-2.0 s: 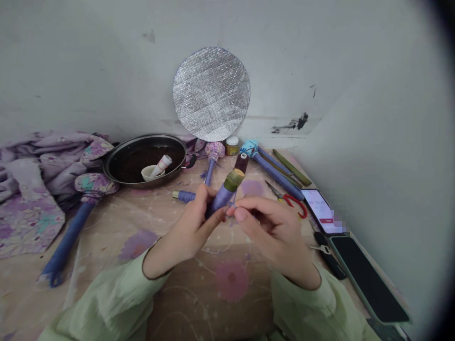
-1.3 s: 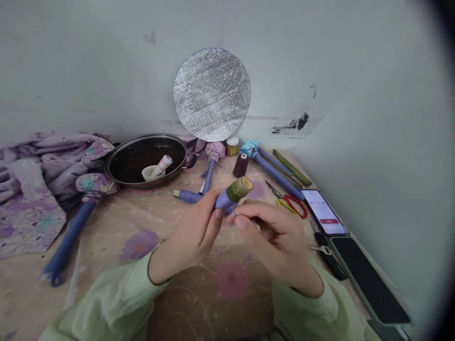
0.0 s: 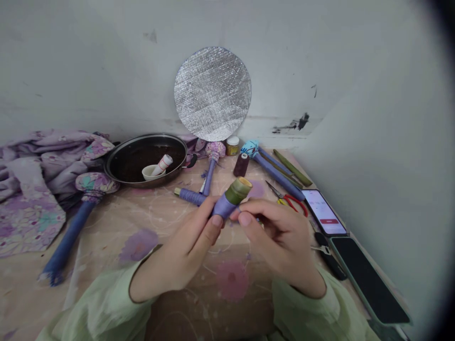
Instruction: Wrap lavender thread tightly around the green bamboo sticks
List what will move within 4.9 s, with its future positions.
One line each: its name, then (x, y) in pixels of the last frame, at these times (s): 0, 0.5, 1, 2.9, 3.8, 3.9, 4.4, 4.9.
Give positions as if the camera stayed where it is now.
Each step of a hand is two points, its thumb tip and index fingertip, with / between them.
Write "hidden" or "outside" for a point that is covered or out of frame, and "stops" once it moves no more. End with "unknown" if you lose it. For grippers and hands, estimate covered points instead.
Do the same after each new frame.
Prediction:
thick bamboo stick wrapped in lavender thread: (222, 208) (219, 218) (219, 213) (218, 216) (220, 228) (211, 235) (188, 228) (188, 223)
left hand: (219, 219)/(231, 212) (228, 225)/(226, 223) (226, 221)/(223, 211) (227, 225)/(230, 191) (231, 245)/(242, 192) (226, 235)/(235, 187) (200, 217)/(218, 184) (205, 206)/(217, 177)
right hand: (238, 214)/(232, 233) (242, 214)/(240, 232) (232, 208)/(244, 227) (242, 208)/(239, 221) (247, 204)/(251, 220) (248, 202)/(250, 221) (248, 191)/(247, 206) (263, 203)/(262, 213)

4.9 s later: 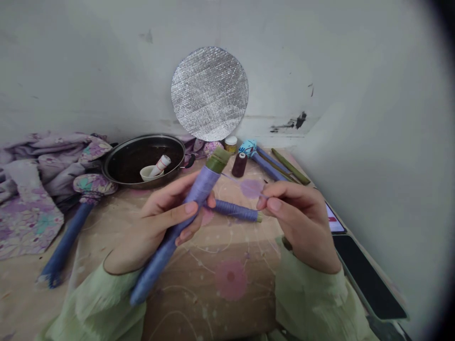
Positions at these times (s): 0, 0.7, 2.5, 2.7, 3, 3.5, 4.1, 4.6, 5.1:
thick bamboo stick wrapped in lavender thread: (185, 220) (205, 214) (218, 222) (216, 224) (209, 243) (208, 246) (210, 238) (215, 230) (216, 223)
left hand: (202, 203)/(214, 174) (223, 208)/(223, 174) (227, 220)/(224, 246) (232, 216)/(226, 244) (218, 213)/(219, 248) (217, 216)/(221, 247) (218, 210)/(223, 238) (234, 226)/(229, 233) (233, 223)/(230, 231)
right hand: (260, 200)/(258, 209) (253, 208)/(250, 224) (231, 246)/(234, 265) (228, 244)/(232, 262) (228, 249)/(231, 269) (229, 250)/(236, 270) (234, 246)/(234, 262) (234, 237)/(230, 249) (242, 230)/(240, 245)

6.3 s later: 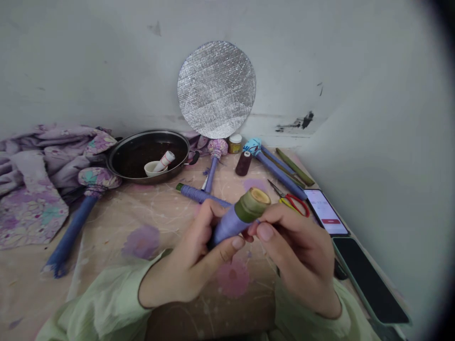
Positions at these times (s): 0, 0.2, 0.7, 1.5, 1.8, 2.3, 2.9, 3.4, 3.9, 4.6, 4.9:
thick bamboo stick wrapped in lavender thread: (227, 227) (227, 224) (227, 218) (231, 229) (231, 227) (226, 219) (225, 211) (234, 224) (223, 238) (207, 219) (211, 219)
left hand: (237, 240)/(238, 231) (236, 238)/(236, 232) (237, 226)/(233, 210) (233, 247)/(245, 206) (236, 246)/(250, 199) (233, 234)/(241, 190) (229, 223)/(239, 185) (235, 240)/(255, 191) (251, 232)/(250, 229) (235, 212)/(231, 214) (240, 210)/(235, 209)
right hand: (252, 224)/(254, 246) (251, 222)/(252, 238) (237, 212)/(252, 231) (247, 214)/(262, 231) (246, 219)/(262, 230) (253, 208)/(253, 229) (249, 205)/(248, 219) (253, 194)/(263, 217) (268, 186)/(271, 214) (272, 189)/(271, 198) (265, 199)/(263, 211)

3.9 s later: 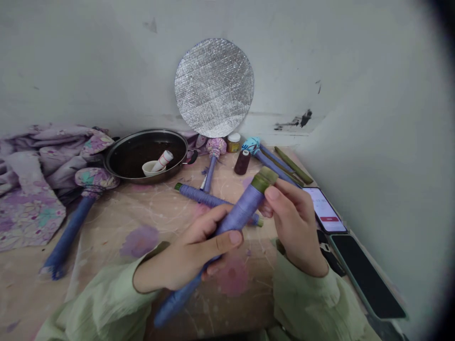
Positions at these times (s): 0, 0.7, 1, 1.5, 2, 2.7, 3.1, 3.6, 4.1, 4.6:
thick bamboo stick wrapped in lavender thread: (219, 239) (203, 220) (208, 219) (229, 209) (232, 215) (239, 215) (239, 233) (225, 219) (221, 213) (234, 209)
left hand: (247, 232)/(247, 229) (231, 212)/(228, 214) (236, 210)/(232, 209) (234, 221)/(241, 203) (237, 229)/(248, 195) (239, 236)/(252, 188) unknown
right hand: (264, 185)/(268, 214) (269, 188)/(268, 198) (261, 198)/(259, 211) (260, 203)/(257, 218) (268, 205)/(269, 221) (260, 188)/(268, 205) (272, 197)/(267, 197) (269, 183)/(266, 203) (264, 188)/(262, 200) (251, 186)/(268, 205)

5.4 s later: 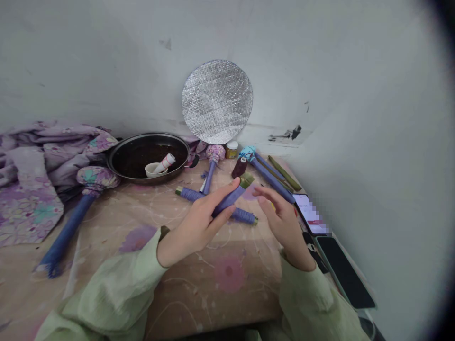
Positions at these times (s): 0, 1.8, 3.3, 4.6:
thick bamboo stick wrapped in lavender thread: (225, 203) (211, 202) (212, 193) (223, 194)
phone with dark screen: (346, 272) (339, 266) (342, 260) (342, 260)
left hand: (234, 209)/(244, 179) (223, 205)/(229, 175) (222, 198)/(231, 175) (220, 208)/(231, 175)
right hand: (259, 197)/(253, 191) (316, 243)/(325, 231) (234, 184)/(232, 193) (245, 183)/(251, 195)

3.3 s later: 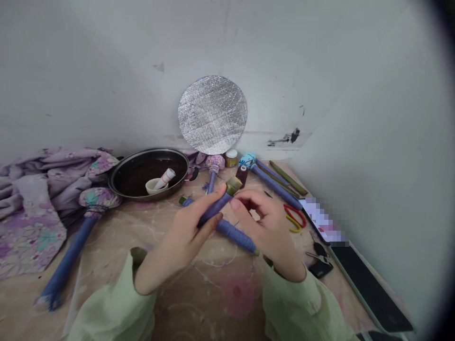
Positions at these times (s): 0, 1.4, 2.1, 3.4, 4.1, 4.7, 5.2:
thick bamboo stick wrapped in lavender thread: (211, 210) (221, 212) (209, 204) (239, 211) (248, 233) (236, 236) (217, 234)
left hand: (221, 215)/(229, 190) (220, 226)/(228, 190) (213, 213)/(216, 184) (231, 232)/(248, 199) (250, 262)/(252, 205) (242, 259)/(238, 200) (225, 240)/(226, 191)
right hand: (232, 200)/(232, 209) (244, 198)/(251, 211) (256, 199)/(253, 209) (270, 199)/(267, 212) (265, 196)/(270, 209) (247, 216)/(256, 219) (246, 203)/(247, 219)

